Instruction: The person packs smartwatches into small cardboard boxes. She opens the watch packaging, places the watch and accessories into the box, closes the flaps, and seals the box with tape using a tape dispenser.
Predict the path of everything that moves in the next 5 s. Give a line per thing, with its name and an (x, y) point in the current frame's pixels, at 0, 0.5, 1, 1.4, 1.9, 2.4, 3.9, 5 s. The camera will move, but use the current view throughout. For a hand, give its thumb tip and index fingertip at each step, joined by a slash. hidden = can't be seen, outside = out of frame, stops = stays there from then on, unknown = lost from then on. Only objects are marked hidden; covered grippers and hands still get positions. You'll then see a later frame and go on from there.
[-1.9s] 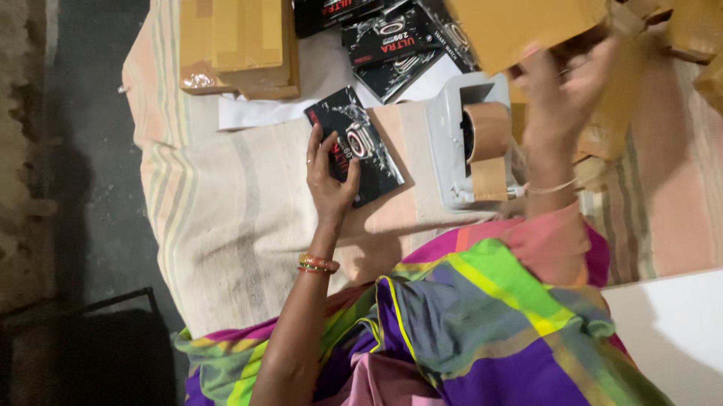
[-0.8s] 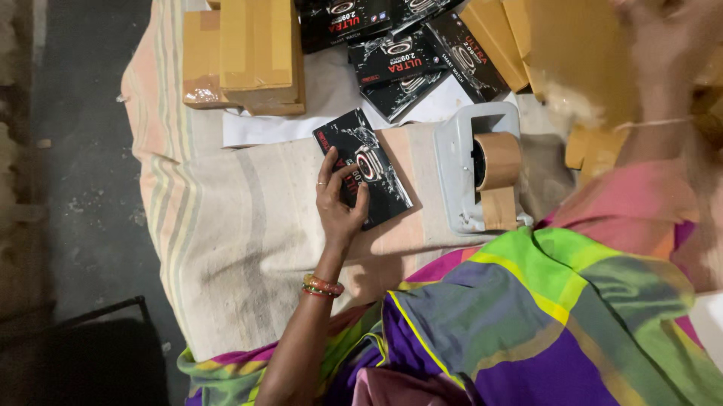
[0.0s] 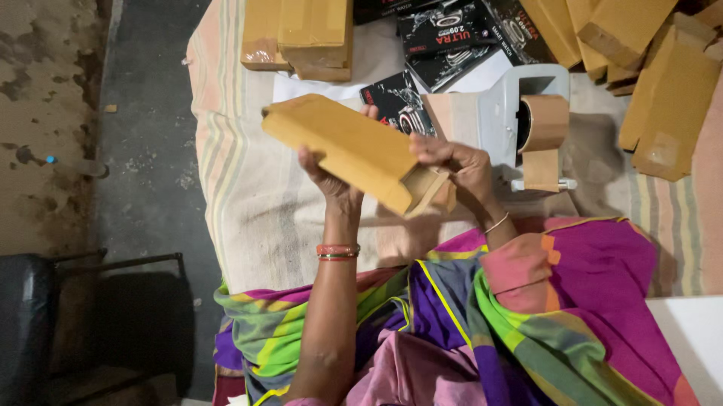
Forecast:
brown cardboard box with end flaps: (350, 150) (343, 138) (328, 144) (323, 138) (329, 134) (373, 140) (418, 146) (410, 171)
left hand: (299, 151)/(339, 107) (317, 142)/(338, 109) (278, 147)/(318, 102) (269, 147)/(308, 92) (292, 144)/(307, 90) (361, 135)/(262, 135) (482, 160)/(441, 73) (463, 147)/(440, 100)
right hand: (424, 174)/(423, 158) (410, 204)/(414, 127) (425, 176)/(410, 157) (420, 183)/(409, 153) (403, 198)/(417, 138) (443, 159)/(441, 149) (469, 157)/(478, 108) (447, 148)/(468, 110)

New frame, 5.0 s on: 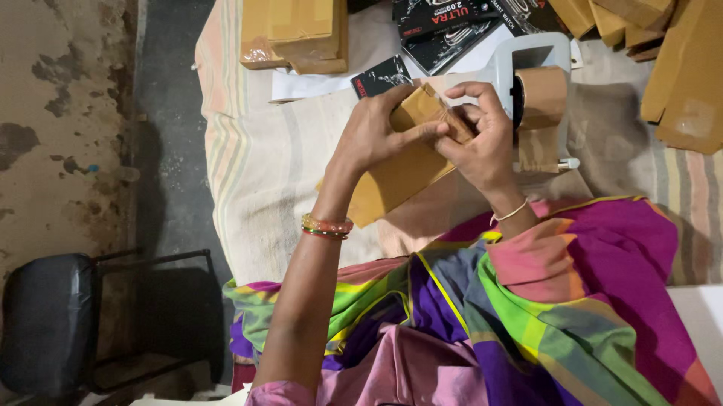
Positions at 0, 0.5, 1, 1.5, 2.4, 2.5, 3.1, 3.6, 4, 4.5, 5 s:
black smartwatch package: (384, 81) (384, 81) (383, 109) (392, 121) (440, 86) (457, 81) (523, 92) (495, 33) (268, 127) (365, 113) (284, 147)
brown cardboard box with end flaps: (395, 156) (365, 143) (329, 145) (356, 153) (280, 61) (308, 65) (406, 118) (420, 123) (422, 131) (417, 121) (411, 126)
left hand: (446, 127)/(424, 80) (325, 99)/(304, 102) (268, 130)/(255, 128) (302, 139)/(303, 127) (302, 112)/(304, 99) (327, 117)/(326, 103) (388, 158)/(397, 117) (393, 161)/(405, 133) stops
right hand: (435, 130)/(453, 89) (433, 124)/(439, 94) (405, 167)/(433, 102) (419, 157)/(436, 105) (453, 111)/(457, 115) (496, 98)/(505, 93) (577, 47)/outside (601, 7)/outside (445, 61)/outside (435, 84)/(436, 42) (442, 92)/(410, 68)

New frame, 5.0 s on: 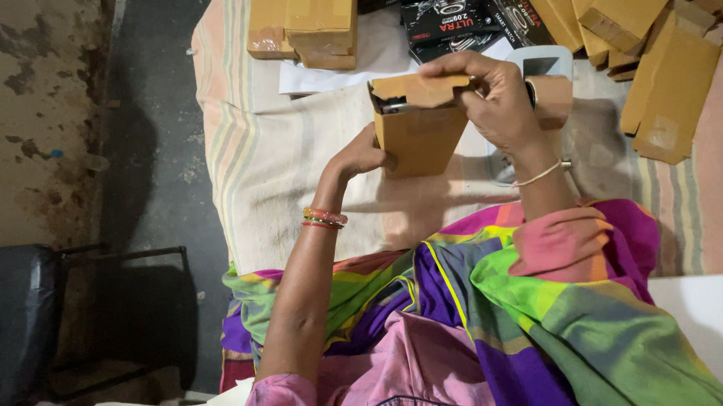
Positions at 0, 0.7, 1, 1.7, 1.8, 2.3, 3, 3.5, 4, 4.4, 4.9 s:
black smartwatch package: (407, 106) (414, 98) (421, 100) (418, 100) (417, 103) (420, 100) hidden hidden hidden hidden hidden
brown cardboard box with end flaps: (418, 130) (412, 125) (414, 119) (422, 127) (421, 127) (422, 128) (424, 136) (426, 136) (425, 135) (420, 134) (394, 135)
left hand: (390, 164)/(403, 135) (397, 163)/(407, 146) (409, 153)/(400, 118) (412, 129)/(354, 98) (411, 131)/(357, 102) (416, 132)/(382, 102) (412, 123)/(382, 105) (418, 120)/(400, 114) (418, 121)/(399, 99) (417, 175)/(399, 135) (350, 139)/(329, 126)
right hand: (459, 96)/(434, 72) (383, 91)/(477, 12) (386, 90)/(464, 24) (465, 71)/(470, 58) (463, 72)/(464, 56) (440, 65)/(440, 59) (453, 89)/(456, 95) (433, 114)/(451, 102) (423, 126)/(437, 94) (424, 131)/(434, 99) (433, 124)/(457, 122)

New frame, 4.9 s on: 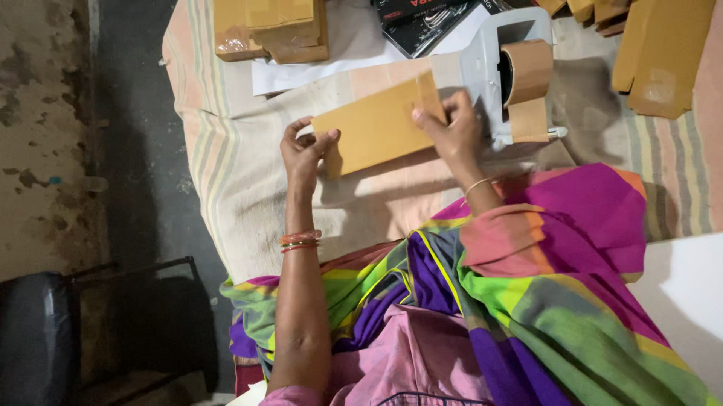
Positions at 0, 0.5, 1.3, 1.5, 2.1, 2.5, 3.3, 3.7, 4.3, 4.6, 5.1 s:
left hand: (333, 132)/(311, 121) (334, 128)/(310, 117) (328, 130)/(308, 117) (329, 130)/(309, 117) (330, 130)/(312, 119) (330, 128)/(310, 117) (337, 124)/(308, 108) (400, 127)/(405, 105) (428, 145)/(411, 109) (425, 153)/(415, 98) (417, 121)/(420, 90)
right hand: (415, 109)/(441, 103) (396, 134)/(407, 100) (433, 163)/(439, 139) (515, 136)/(540, 120) (545, 150)/(547, 161) (522, 161)/(525, 166) (530, 147)/(540, 152) (501, 175)/(505, 160) (446, 111)/(480, 72) (440, 107)/(472, 67) (420, 115)/(446, 75)

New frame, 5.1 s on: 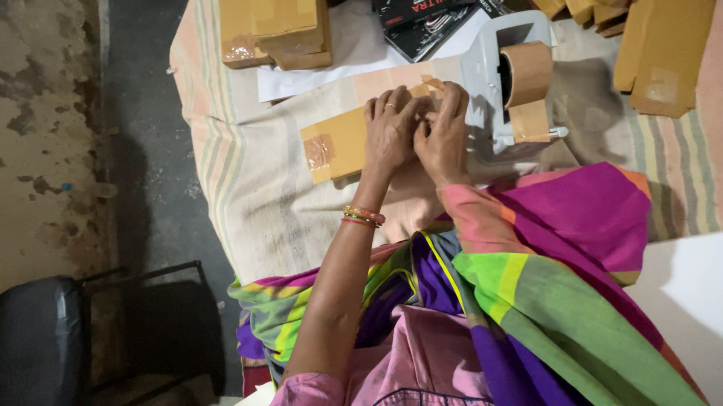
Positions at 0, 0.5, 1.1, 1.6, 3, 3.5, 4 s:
brown cardboard box with end flaps: (371, 133) (368, 135) (368, 129) (369, 133) (376, 133) (375, 129) (384, 126)
left hand: (417, 123)/(419, 94) (416, 130)/(414, 108) (414, 120)/(414, 107) (417, 124)/(414, 109) (413, 143)/(379, 97) (340, 136)/(331, 139) (360, 130)/(343, 114)
right hand: (420, 118)/(444, 79) (443, 111)/(445, 109) (418, 130)/(427, 123) (425, 137)/(476, 98) (420, 161)/(445, 129) (419, 154)/(446, 117) (433, 76)/(441, 67)

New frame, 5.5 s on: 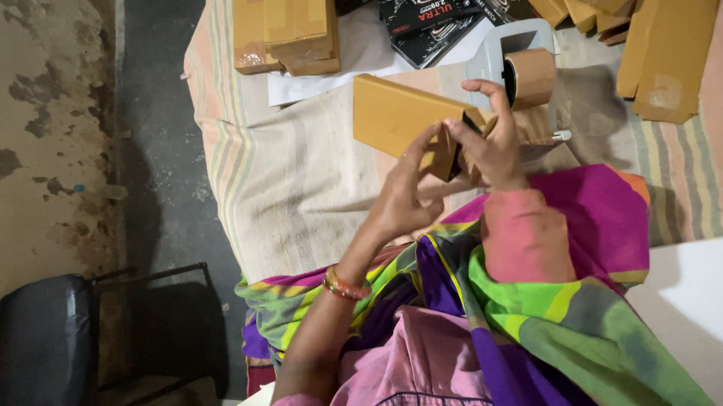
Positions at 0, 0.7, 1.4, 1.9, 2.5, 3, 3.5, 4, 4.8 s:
brown cardboard box with end flaps: (411, 124) (392, 107) (376, 129) (384, 128) (382, 129) (391, 138) (406, 140) (388, 125) (385, 127)
left hand: (449, 199)/(434, 119) (423, 119)/(351, 58) (354, 106)/(339, 71) (371, 95)/(363, 71) (365, 103)/(377, 77) (384, 91)/(385, 60) (403, 158)/(349, 129) (351, 137)/(331, 116) (426, 128)/(427, 106)
right hand: (443, 124)/(464, 85) (428, 105)/(429, 46) (381, 108)/(376, 86) (391, 112)/(391, 70) (394, 126)/(389, 73) (395, 97)/(410, 80) (435, 115)/(451, 101) (421, 129)/(426, 112) (431, 157)/(434, 150)

